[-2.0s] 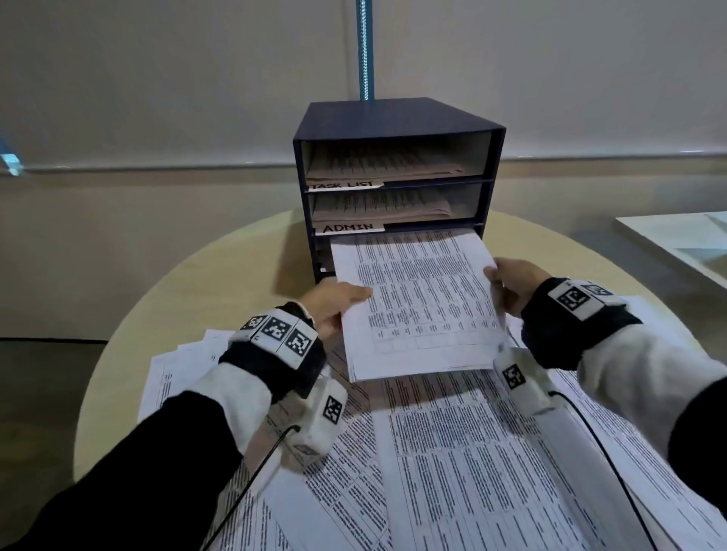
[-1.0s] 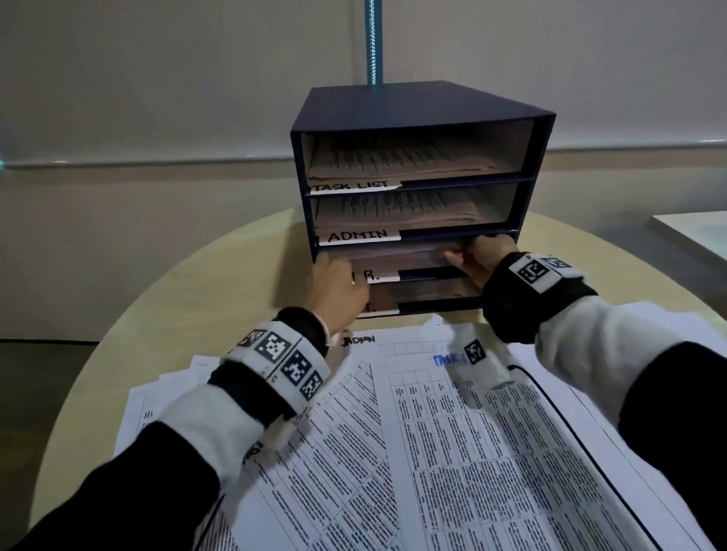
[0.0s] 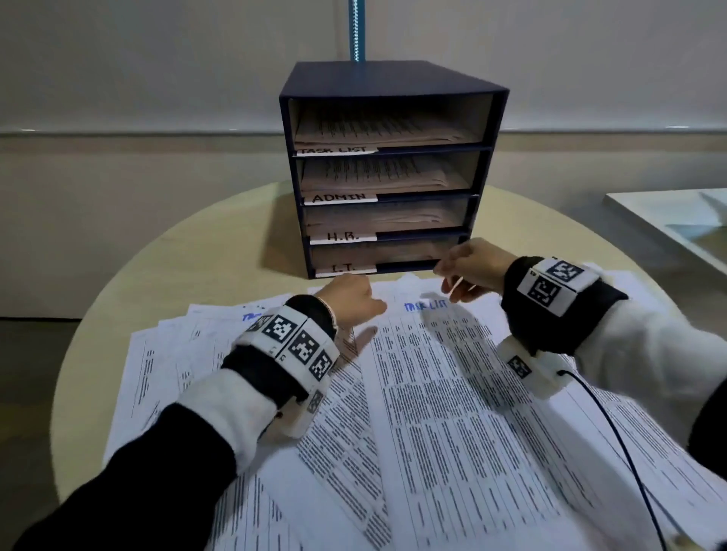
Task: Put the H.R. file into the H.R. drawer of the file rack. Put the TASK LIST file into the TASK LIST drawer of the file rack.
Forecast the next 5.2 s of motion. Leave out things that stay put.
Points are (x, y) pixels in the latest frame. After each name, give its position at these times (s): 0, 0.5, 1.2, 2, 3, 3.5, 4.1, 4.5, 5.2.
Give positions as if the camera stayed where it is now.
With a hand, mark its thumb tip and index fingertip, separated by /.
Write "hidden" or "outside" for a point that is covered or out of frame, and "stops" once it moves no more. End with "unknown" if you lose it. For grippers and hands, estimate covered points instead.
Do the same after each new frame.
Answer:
papers with blue TASK LIST heading: (454, 409) (454, 409) (428, 352) (435, 415) (414, 258) (405, 261) (407, 160) (389, 121) (377, 131)
left hand: (385, 302)/(369, 302) (412, 334)/(348, 293) (352, 251)/(356, 238) (280, 355)/(281, 349) (332, 190)/(329, 165) (328, 249)/(317, 234) (323, 164)/(347, 156) (334, 175)/(336, 154) (355, 181)/(333, 141)
right hand: (439, 269)/(437, 278) (446, 338)/(444, 350) (471, 295)/(508, 271) (470, 348)/(470, 353) (493, 202)/(515, 183) (486, 243)/(480, 224) (496, 203)/(493, 190) (465, 129)/(462, 117) (432, 123)/(432, 121)

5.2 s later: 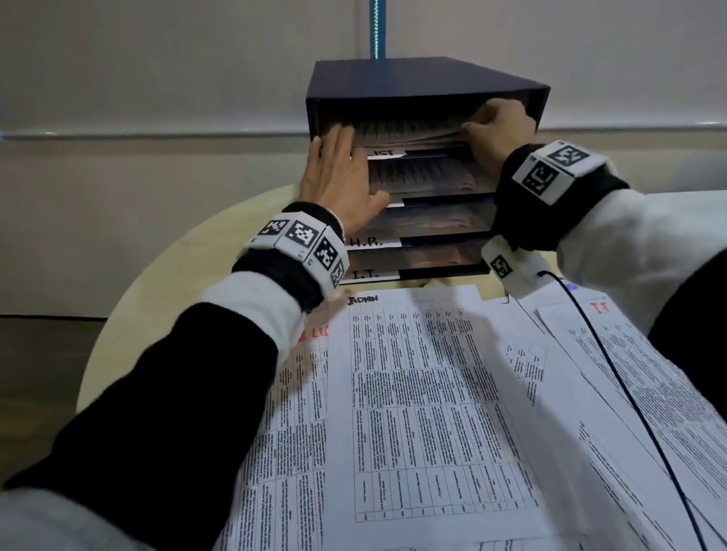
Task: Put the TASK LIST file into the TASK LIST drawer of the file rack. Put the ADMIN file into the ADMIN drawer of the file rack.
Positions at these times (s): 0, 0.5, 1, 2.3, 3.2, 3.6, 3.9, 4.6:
papers with black ADMIN heading: (429, 398) (429, 398) (429, 398) (429, 356) (488, 506) (491, 493) (529, 459) (472, 382)
left hand: (383, 186)/(359, 144) (380, 198)/(358, 156) (379, 246)/(351, 216) (368, 330)/(359, 323) (294, 390)/(259, 320) (379, 352)/(360, 329) (452, 317)/(427, 336) (415, 257)/(413, 259)
right hand: (464, 124)/(463, 121) (452, 145)/(456, 143) (442, 225)/(446, 201) (492, 318)/(527, 290) (509, 395)/(513, 396) (512, 402)/(511, 407) (586, 366)/(565, 358) (541, 350)/(569, 343)

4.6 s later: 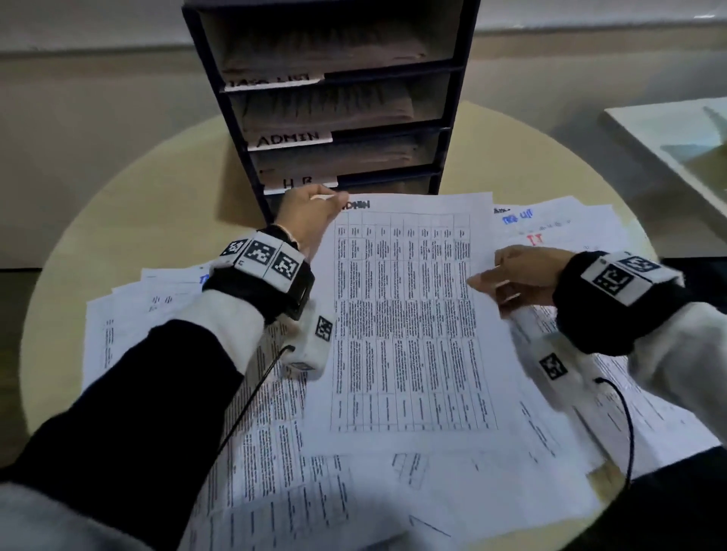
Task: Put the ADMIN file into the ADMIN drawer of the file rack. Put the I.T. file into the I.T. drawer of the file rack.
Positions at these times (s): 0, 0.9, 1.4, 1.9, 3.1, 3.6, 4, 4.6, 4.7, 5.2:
papers with black ADMIN heading: (407, 318) (374, 200) (366, 145) (345, 115) stops
papers with red I.T. heading: (636, 392) (636, 392) (636, 392) (636, 392) (636, 392) (682, 263) outside (540, 316) (516, 327) (489, 151)
left hand: (347, 199)/(342, 202) (289, 167)/(296, 170) (277, 134)/(282, 156) (285, 148)/(281, 142) (439, 233)/(436, 232) (488, 261)/(485, 252) (489, 235)/(505, 232) (373, 263)/(349, 244) (370, 252)/(347, 231) (391, 165)/(397, 187)
right hand: (468, 286)/(491, 279) (440, 167)/(435, 159) (443, 148)/(435, 136) (410, 112)/(407, 96) (535, 253)/(520, 256) (528, 276)/(530, 245) (516, 249)/(524, 225) (468, 280)/(462, 273) (458, 289)/(452, 275) (454, 211)/(454, 212)

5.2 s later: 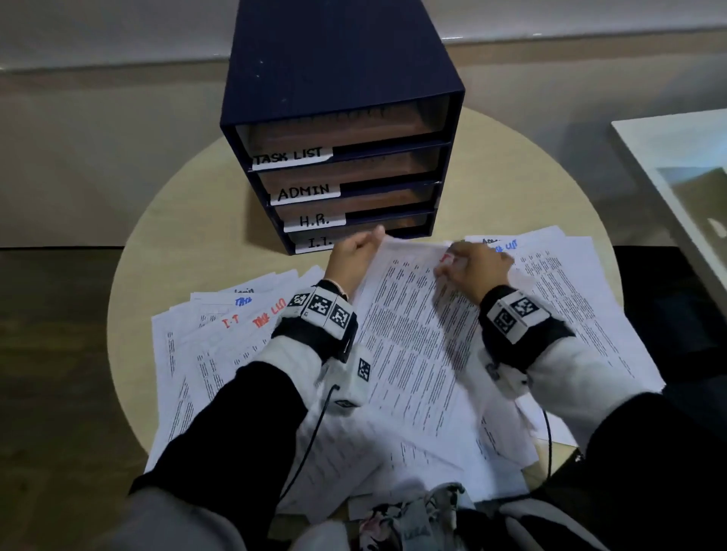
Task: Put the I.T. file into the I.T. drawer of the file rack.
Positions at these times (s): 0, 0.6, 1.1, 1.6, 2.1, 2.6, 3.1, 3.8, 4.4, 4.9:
papers with red I.T. heading: (415, 341) (432, 193) (373, 255) (380, 241) (373, 333) (359, 293) (369, 259) (359, 236) (365, 229) (365, 229)
left hand: (387, 228)/(393, 241) (362, 155)/(368, 150) (330, 209)/(316, 193) (327, 231)/(321, 227) (320, 307)/(322, 304) (309, 268)/(310, 269) (313, 248)/(310, 255) (321, 251)/(316, 245) (287, 261)/(303, 256) (296, 307)/(289, 301)
right hand: (440, 259)/(441, 256) (460, 186)/(575, 132) (436, 220)/(468, 207) (445, 229)/(455, 219) (444, 294)/(440, 281) (423, 313)/(432, 312) (431, 274)/(421, 259) (407, 230)/(403, 222) (396, 242)/(392, 230) (362, 324)/(362, 321)

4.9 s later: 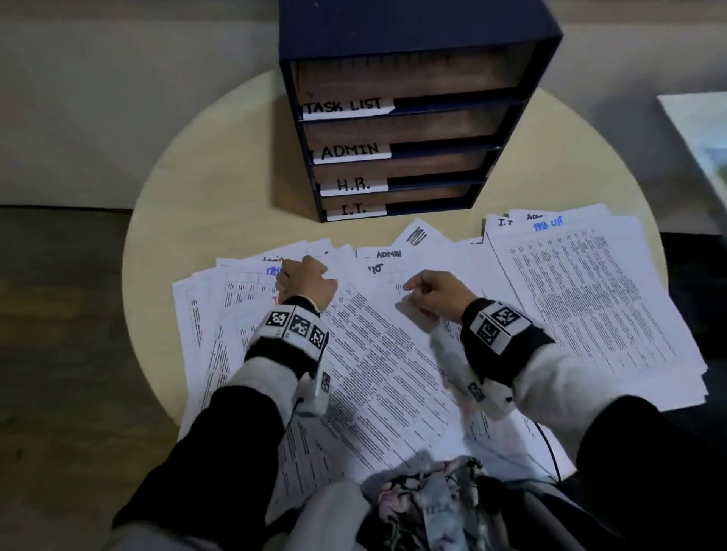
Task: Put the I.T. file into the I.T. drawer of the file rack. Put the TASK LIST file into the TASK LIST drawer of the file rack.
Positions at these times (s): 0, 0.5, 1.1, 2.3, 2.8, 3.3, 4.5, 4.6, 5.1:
paper with red TASK LIST heading: (363, 369) (415, 354) (425, 368) (416, 149) (431, 71) (400, 77) stops
paper with red I.T. heading: hidden (365, 274) hidden (408, 371) (408, 371) (408, 371) (408, 371) (408, 371) (419, 371)
left hand: (331, 278)/(322, 272) (351, 256)/(355, 268) (334, 285)/(334, 278) (332, 123)/(339, 121) (333, 122)/(363, 95) (368, 130)/(345, 102) (380, 304)/(355, 252) (382, 318)/(355, 262) (380, 279)/(379, 280)
right hand: (403, 298)/(404, 295) (463, 301)/(454, 301) (479, 320)/(483, 315) (503, 183)/(500, 181) (521, 87)/(522, 76) (486, 68)/(492, 63) (439, 278)/(446, 261) (444, 296)/(456, 275) (443, 299)/(470, 284)

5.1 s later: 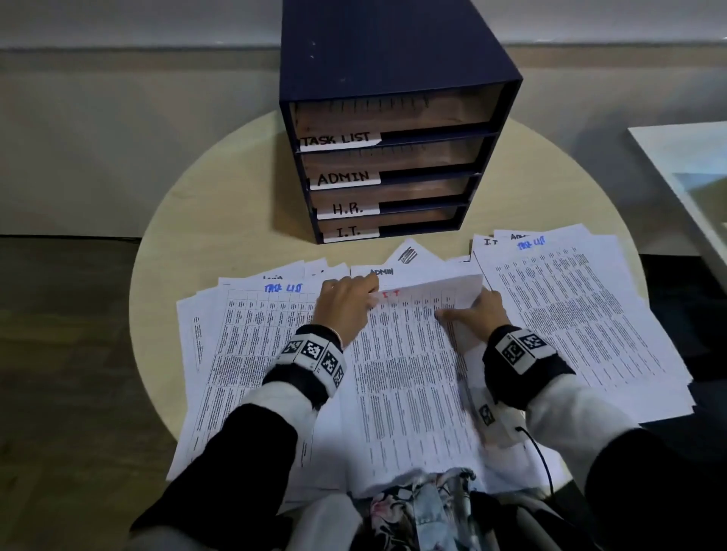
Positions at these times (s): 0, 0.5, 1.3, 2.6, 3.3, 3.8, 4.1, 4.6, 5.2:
paper with red I.T. heading: (409, 381) (411, 294) (403, 324) (389, 227) (396, 219) (396, 219) (396, 219) (396, 219) hidden
papers with black TASK LIST heading: (365, 283) (365, 283) (365, 283) (365, 283) (365, 283) (415, 372) (408, 395) (416, 411) (376, 304)
left hand: (372, 294)/(371, 295) (347, 210)/(326, 211) (339, 293)/(347, 294) (346, 242)/(342, 242) (375, 304)/(358, 275) (368, 295)/(369, 298) (315, 290)/(326, 273) (305, 290)/(304, 273) (383, 173)/(371, 186)
right hand: (433, 314)/(459, 300) (468, 268)/(464, 272) (458, 305)/(454, 299) (430, 218)/(428, 217) (437, 243)/(427, 234) (442, 302)/(473, 270) (458, 325)/(450, 323) (454, 334)/(459, 331) (423, 238)/(425, 218)

